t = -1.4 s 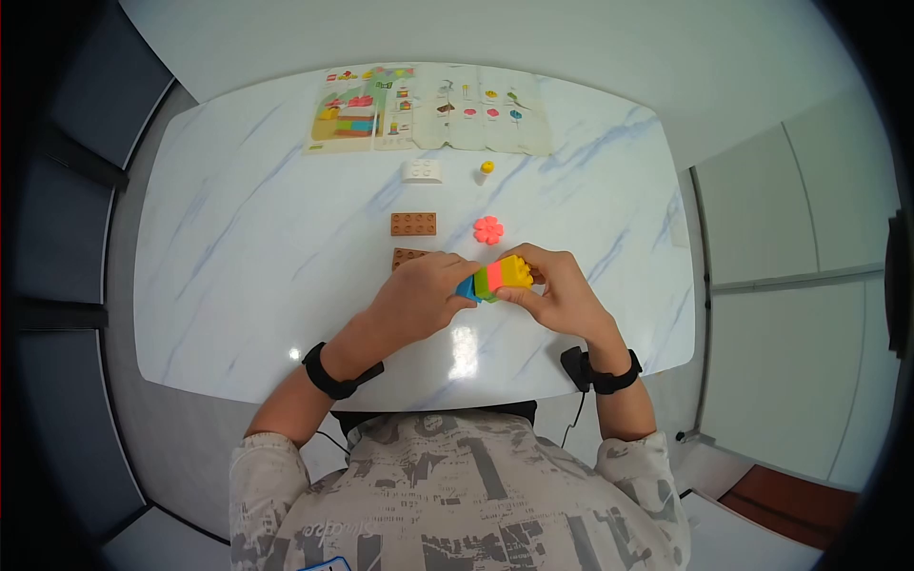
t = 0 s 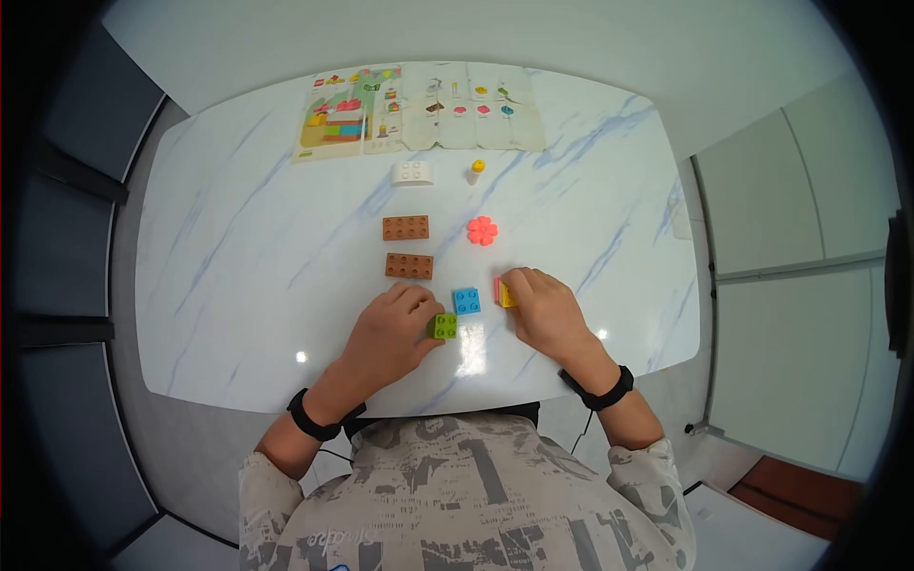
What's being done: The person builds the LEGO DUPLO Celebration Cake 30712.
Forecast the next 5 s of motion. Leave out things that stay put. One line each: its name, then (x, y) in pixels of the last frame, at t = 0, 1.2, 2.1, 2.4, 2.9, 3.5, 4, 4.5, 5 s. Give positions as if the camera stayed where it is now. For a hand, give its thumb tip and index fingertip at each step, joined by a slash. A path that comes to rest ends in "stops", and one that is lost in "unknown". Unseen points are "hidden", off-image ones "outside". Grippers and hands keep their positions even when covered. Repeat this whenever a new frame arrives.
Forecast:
blue square DUPLO brick: (467, 300) hidden (538, 189) (527, 184) (537, 188) hidden hidden (526, 185) (526, 185)
lime green square DUPLO brick: (444, 325) hidden (538, 231) (539, 234) (537, 234) stops
coral pink square DUPLO brick: (498, 290) (557, 246) (553, 187) stops
yellow square DUPLO brick: (508, 294) (564, 266) (572, 251) (572, 252) (572, 249) stops
left hand: (436, 341)/(437, 316) (535, 302)/(540, 262) (536, 252)/(528, 198) (550, 256)/(541, 199) (543, 223)/(534, 183) (516, 196)/(521, 193) (539, 215)/(536, 206) (534, 253)/(535, 221) (356, 408)/(354, 397)
right hand: (518, 299)/(510, 286) (555, 283)/(557, 233) (556, 229)/(562, 184) (573, 242)/(576, 196) (578, 245)/(585, 198) (571, 246)/(580, 215) (568, 253)/(584, 226) (560, 261)/(576, 227) (577, 279)/(584, 228)

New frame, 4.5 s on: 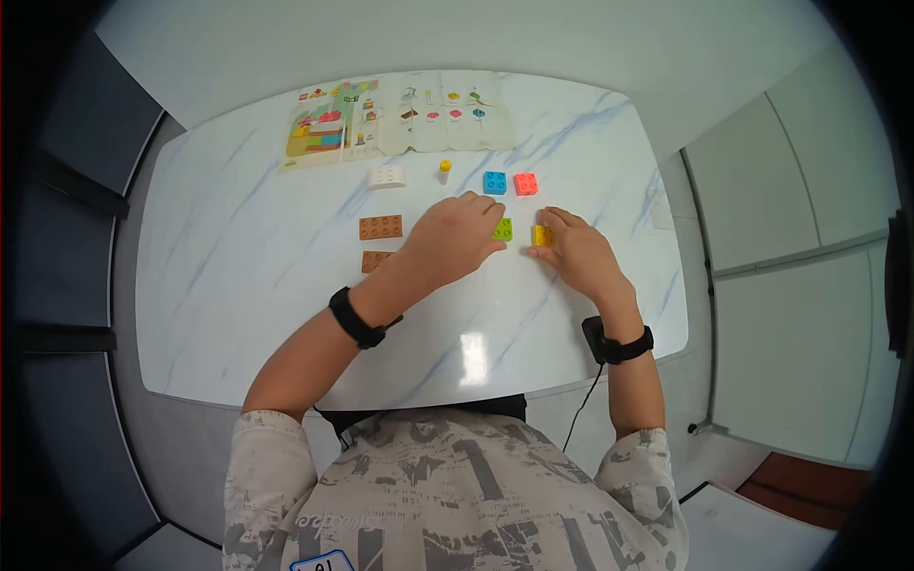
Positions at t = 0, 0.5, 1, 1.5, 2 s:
left hand: (499, 246)/(498, 215) (331, 397)/(330, 387) (332, 435)/(332, 419) (348, 426)/(342, 398) (344, 418)/(342, 406)
right hand: (529, 254)/(545, 221) (549, 272)/(553, 221) (548, 271)/(552, 224) (544, 274)/(548, 225) (540, 275)/(551, 222)

